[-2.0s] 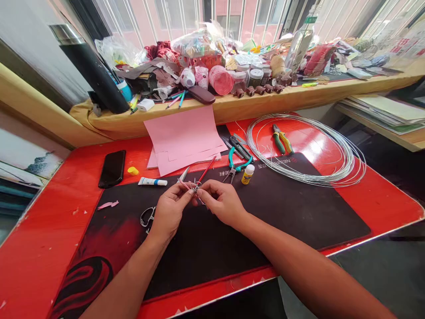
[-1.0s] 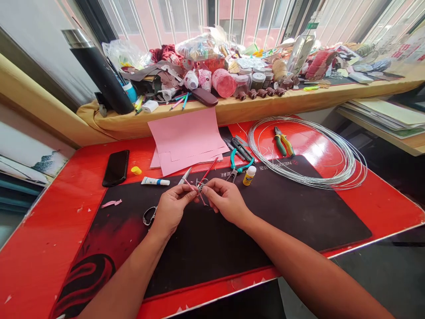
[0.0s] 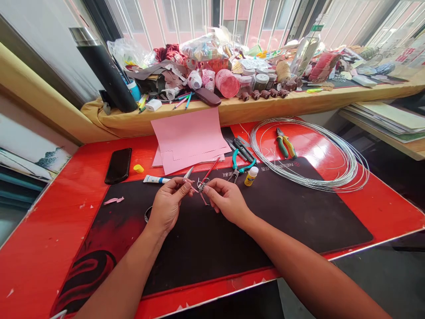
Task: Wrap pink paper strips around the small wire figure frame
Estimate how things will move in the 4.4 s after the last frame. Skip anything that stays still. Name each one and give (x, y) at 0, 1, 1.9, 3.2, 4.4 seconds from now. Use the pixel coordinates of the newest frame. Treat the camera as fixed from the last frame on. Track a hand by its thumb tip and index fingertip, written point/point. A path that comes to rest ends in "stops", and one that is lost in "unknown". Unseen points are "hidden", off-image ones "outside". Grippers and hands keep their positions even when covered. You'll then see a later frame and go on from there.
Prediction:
small wire figure with pink paper wrapping: (200, 189) (199, 190) (201, 189) (199, 188) (203, 211)
left hand: (192, 183)/(189, 182) (190, 181)/(189, 183) (205, 191)/(199, 191) (194, 183)/(194, 183) (202, 197)/(203, 199)

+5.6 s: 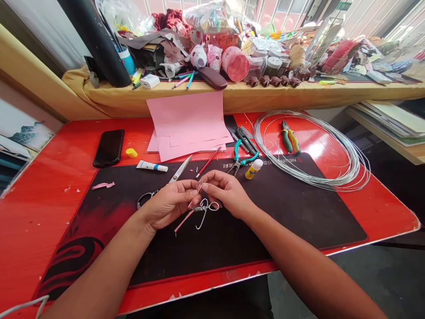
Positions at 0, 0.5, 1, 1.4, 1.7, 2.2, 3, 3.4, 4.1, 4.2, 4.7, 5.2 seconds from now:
small wire figure with pink paper wrapping: (202, 207) (200, 206) (199, 206) (199, 207) (204, 205) (207, 200) (208, 198) (209, 198) (206, 202) stops
left hand: (201, 193)/(202, 191) (201, 191)/(200, 186) (201, 191)/(199, 186) (201, 191)/(200, 187) (203, 190)/(200, 186) (205, 186)/(204, 186) (206, 193)/(204, 195) (213, 198)/(206, 198) (211, 204)/(202, 202) (211, 204)/(204, 201) (207, 203)/(207, 202) (211, 199)/(205, 203)
right hand: (200, 184)/(201, 185) (198, 188)/(200, 189) (198, 187)/(201, 188) (198, 187)/(201, 189) (200, 186)/(204, 188) (204, 180)/(207, 184) (206, 178)/(209, 181) (205, 180)/(208, 183) (202, 185)/(204, 187) stops

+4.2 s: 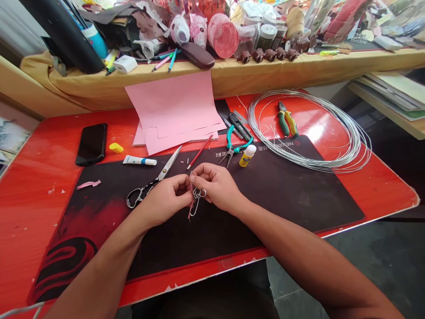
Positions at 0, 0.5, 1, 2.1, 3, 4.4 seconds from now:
left hand: (202, 196)/(194, 194) (197, 196)/(198, 194) (200, 191)/(195, 196) (201, 192)/(195, 196) (202, 186)/(199, 193) (196, 181)/(198, 191)

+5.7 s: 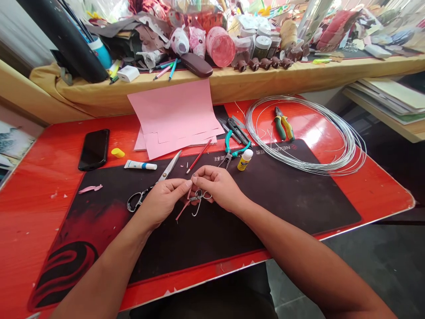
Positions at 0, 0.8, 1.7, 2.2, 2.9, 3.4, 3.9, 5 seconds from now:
small wire figure with pink paper wrapping: (195, 198) (192, 193) (193, 199) (189, 196) (188, 195) (196, 197) (202, 189) (202, 188)
left hand: (196, 183)/(194, 197) (195, 180)/(194, 189) (200, 184)/(195, 194) (195, 180)/(191, 192) (193, 179)/(192, 191) (199, 183)/(198, 193) (198, 188)/(202, 193) (198, 193)/(203, 199)
right hand: (191, 178)/(194, 182) (191, 180)/(189, 180) (188, 178)/(194, 184) (190, 175)/(191, 181) (191, 173)/(191, 181) (189, 175)/(196, 181) (197, 166)/(204, 172) (198, 166)/(204, 173)

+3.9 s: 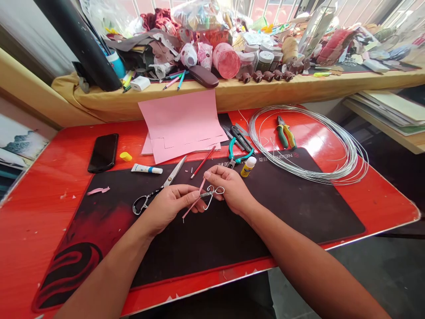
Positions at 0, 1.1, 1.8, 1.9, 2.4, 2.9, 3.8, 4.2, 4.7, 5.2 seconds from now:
small wire figure with pink paper wrapping: (207, 194) (207, 194) (206, 194) (206, 194) (207, 194) (200, 179) (198, 173) (199, 175) (201, 176) (200, 178)
left hand: (203, 193)/(206, 198) (203, 198)/(207, 204) (204, 201)/(204, 209) (204, 201)/(204, 209) (201, 201)/(202, 209) (200, 188)/(203, 193) (199, 185)/(202, 188) (202, 188)/(204, 191) (206, 189)/(208, 193) (207, 190)/(210, 194)
right hand: (203, 172)/(209, 178) (204, 172)/(209, 178) (203, 173)/(208, 179) (203, 173)/(208, 179) (206, 169)/(205, 178) (211, 162)/(209, 177) (211, 163)/(207, 173) (208, 165)/(213, 180) stops

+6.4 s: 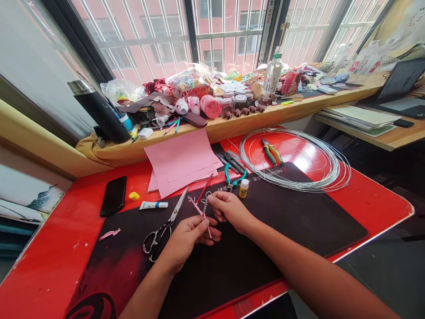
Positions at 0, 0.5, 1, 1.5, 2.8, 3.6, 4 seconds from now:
left hand: (213, 218)/(217, 223) (213, 218)/(218, 225) (211, 217)/(216, 217) (190, 203)/(194, 200) (188, 204)/(189, 203) stops

